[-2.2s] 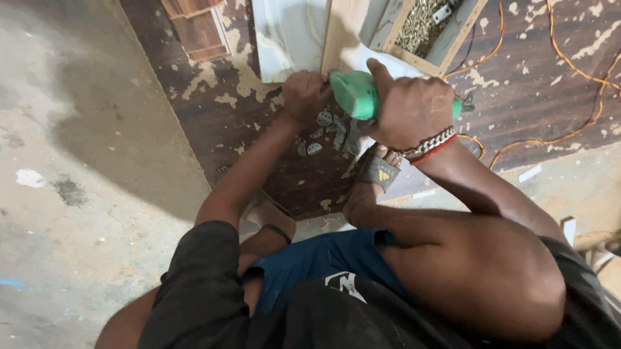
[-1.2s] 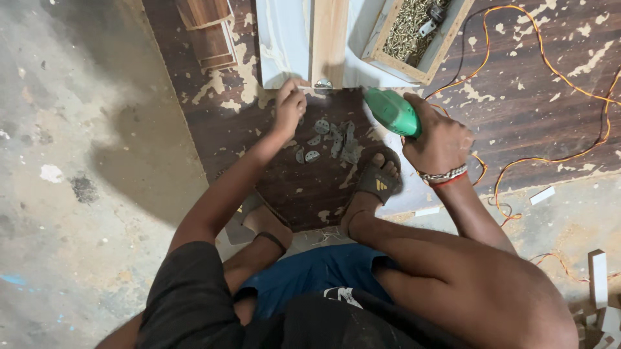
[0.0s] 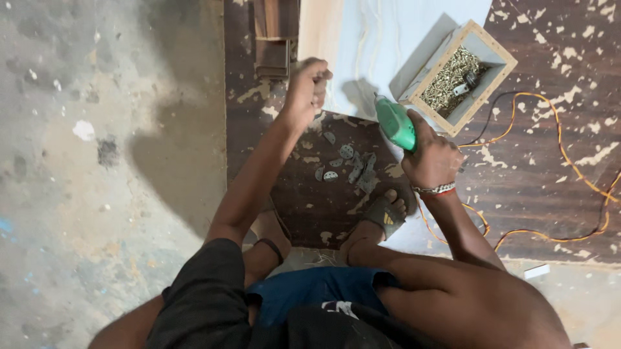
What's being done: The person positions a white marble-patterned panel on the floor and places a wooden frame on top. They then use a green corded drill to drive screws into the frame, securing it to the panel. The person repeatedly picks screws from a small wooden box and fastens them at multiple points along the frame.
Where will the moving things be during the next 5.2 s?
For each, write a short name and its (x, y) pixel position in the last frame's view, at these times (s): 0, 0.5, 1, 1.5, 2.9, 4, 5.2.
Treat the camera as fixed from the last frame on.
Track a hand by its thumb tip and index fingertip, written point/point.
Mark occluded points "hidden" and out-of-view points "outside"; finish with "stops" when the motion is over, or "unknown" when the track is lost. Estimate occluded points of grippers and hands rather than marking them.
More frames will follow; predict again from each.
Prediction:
green corded drill: (395, 123) (377, 117) (386, 126) (412, 150) (415, 140) (413, 143) (418, 143)
light wooden plank: (319, 34) (208, 35) (199, 53) (227, 53) stops
light wooden plank: hidden hidden hidden hidden (342, 24) (388, 75) (400, 88)
small wooden box of screws: (456, 79) (456, 79) (456, 79) (463, 85) (466, 64) stops
left hand: (323, 65)/(322, 73) (228, 50)/(230, 61) (224, 69)/(234, 86) (442, 76)/(411, 78) (333, 32)/(332, 32) (359, 91)/(343, 104) (363, 84)/(373, 80)
right hand: (413, 149)/(412, 111) (399, 136)/(388, 103) (405, 149)/(397, 113) (431, 178)/(428, 142) (430, 167)/(430, 131) (427, 171)/(429, 134) (417, 172)/(443, 141)

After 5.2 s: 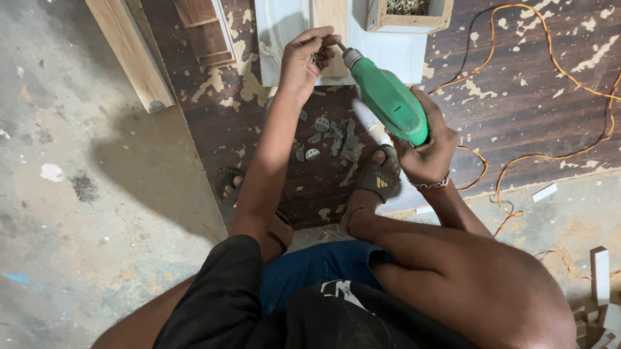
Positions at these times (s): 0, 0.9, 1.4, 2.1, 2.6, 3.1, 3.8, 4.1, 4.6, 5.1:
green corded drill: (388, 97) (390, 103) (394, 104) (412, 93) (409, 96) (408, 98) (403, 102) (397, 101) stops
light wooden plank: (332, 29) (332, 29) (332, 29) (332, 29) (332, 29) (332, 29) (334, 48) stops
left hand: (318, 41)/(328, 33) (326, 35)/(329, 37) (316, 110)/(320, 110) (328, 71)/(329, 63) (333, 75)/(332, 73) (336, 79)/(334, 76) (339, 83)/(335, 79) stops
right hand: (395, 128)/(414, 88) (391, 131)/(412, 93) (391, 129)/(418, 91) (399, 126)/(433, 86) (398, 129)/(433, 88) (399, 130)/(431, 88) (408, 127)/(421, 86) (404, 124)/(412, 84) stops

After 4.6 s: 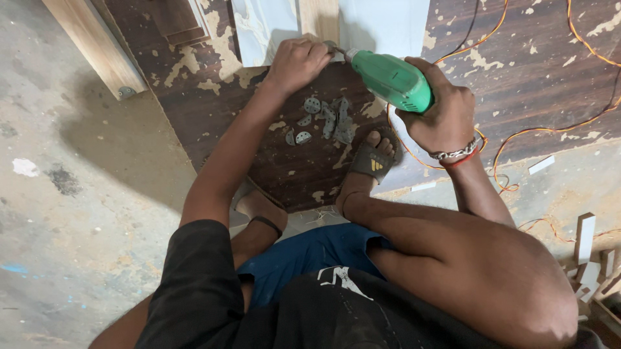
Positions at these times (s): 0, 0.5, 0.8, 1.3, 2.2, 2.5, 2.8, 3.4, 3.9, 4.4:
green corded drill: (392, 80) (392, 78) (378, 71) (367, 65) (365, 60) (371, 60) (377, 69) (402, 69) (404, 76) (386, 87)
light wooden plank: (318, 20) (319, 22) (320, 20) (317, 7) (327, 7) (321, 18) (322, 19) (325, 8) stops
left hand: (331, 55)/(321, 53) (331, 54)/(321, 53) (334, 52)/(324, 52) (330, 57)/(326, 55) (335, 57)/(330, 49) (335, 54)/(325, 45) (335, 51)/(326, 48) (306, 3)/(321, 7) (304, 8)/(309, 13) (307, 6)/(316, 14)
right hand: (399, 105)/(408, 59) (402, 103)/(409, 57) (401, 99)/(398, 51) (389, 93)/(385, 46) (379, 91)/(380, 29) (401, 76)/(383, 35) (405, 86)/(397, 44) (403, 100)/(428, 61) (399, 107)/(431, 66) (404, 112)/(414, 75)

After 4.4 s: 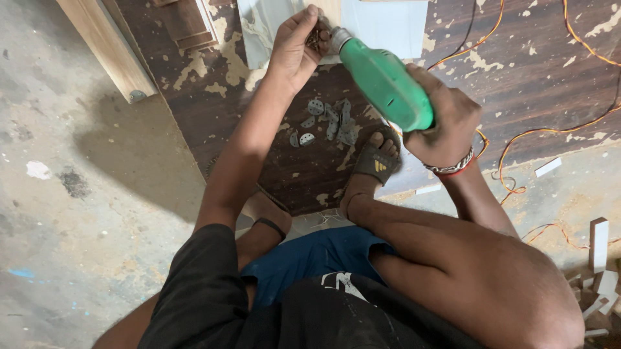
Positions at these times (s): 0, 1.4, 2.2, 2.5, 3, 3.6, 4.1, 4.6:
green corded drill: (386, 84) (386, 76) (388, 77) (389, 77) (369, 77) (357, 70) (350, 73) (366, 64)
light wooden plank: (327, 12) (328, 38) (329, 33) (329, 33) (329, 30) (329, 25) (334, 22) (335, 13)
left hand: (310, 11)/(318, 20) (331, 64)/(321, 70) (331, 63)/(322, 68) (333, 63)/(323, 68) (335, 62)/(324, 69) (334, 68)/(323, 73) (332, 63)/(324, 65) (335, 60)/(330, 53)
right hand: (405, 109)/(413, 71) (394, 98)/(400, 56) (397, 101)/(403, 58) (398, 99)/(403, 58) (386, 105)/(388, 56) (371, 109)/(373, 49) (369, 98)/(371, 41) (391, 88)/(377, 41)

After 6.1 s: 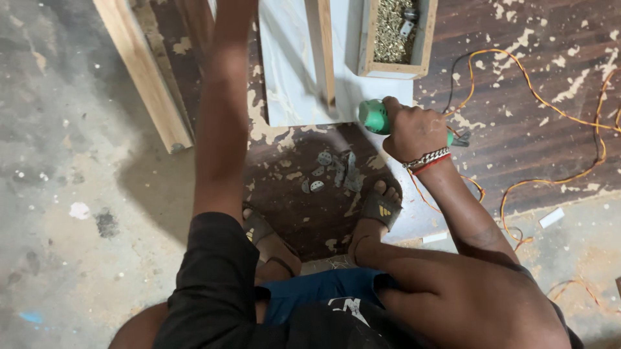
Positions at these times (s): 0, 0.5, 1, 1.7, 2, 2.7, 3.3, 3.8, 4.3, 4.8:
green corded drill: (376, 116) (377, 121) (375, 121) (377, 124) (381, 124) (387, 131) (376, 138) (380, 140) (388, 136) (399, 132)
light wooden plank: hidden (340, 69) (324, 74) (329, 70) (328, 69) (331, 107) stops
right hand: (394, 132)/(389, 106) (395, 134)/(388, 106) (397, 137)/(389, 108) (399, 143)/(391, 113) (401, 143)/(396, 115) (388, 157)/(409, 121) (394, 162)/(399, 128) (397, 165)/(402, 130) (392, 156)/(410, 126) (397, 154)/(423, 126)

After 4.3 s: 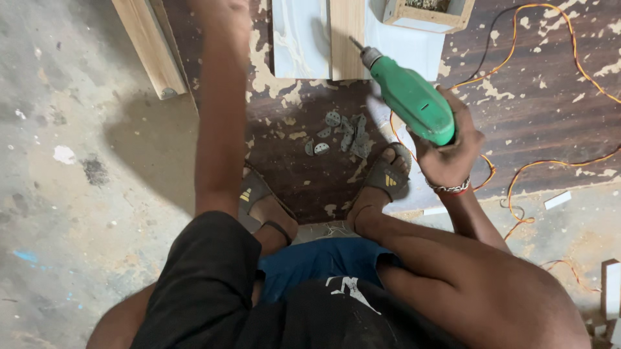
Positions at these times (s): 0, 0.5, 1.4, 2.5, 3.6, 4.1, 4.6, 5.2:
green corded drill: (412, 99) (425, 95) (410, 106) (426, 108) stops
small half-round metal bracket: hidden hidden hidden hidden (315, 71) (339, 73) (336, 70) (343, 74)
left hand: outside (343, 21)/(352, 22) (354, 22)/(356, 32) (338, 127)/(337, 110) (323, 65)/(318, 66) (337, 85)/(326, 78) (328, 72)/(335, 69) (346, 83)/(342, 72)
right hand: (412, 122)/(440, 89) (419, 121)/(456, 90) (424, 134)/(443, 95) (418, 133)/(454, 105) (417, 135)/(455, 106) stops

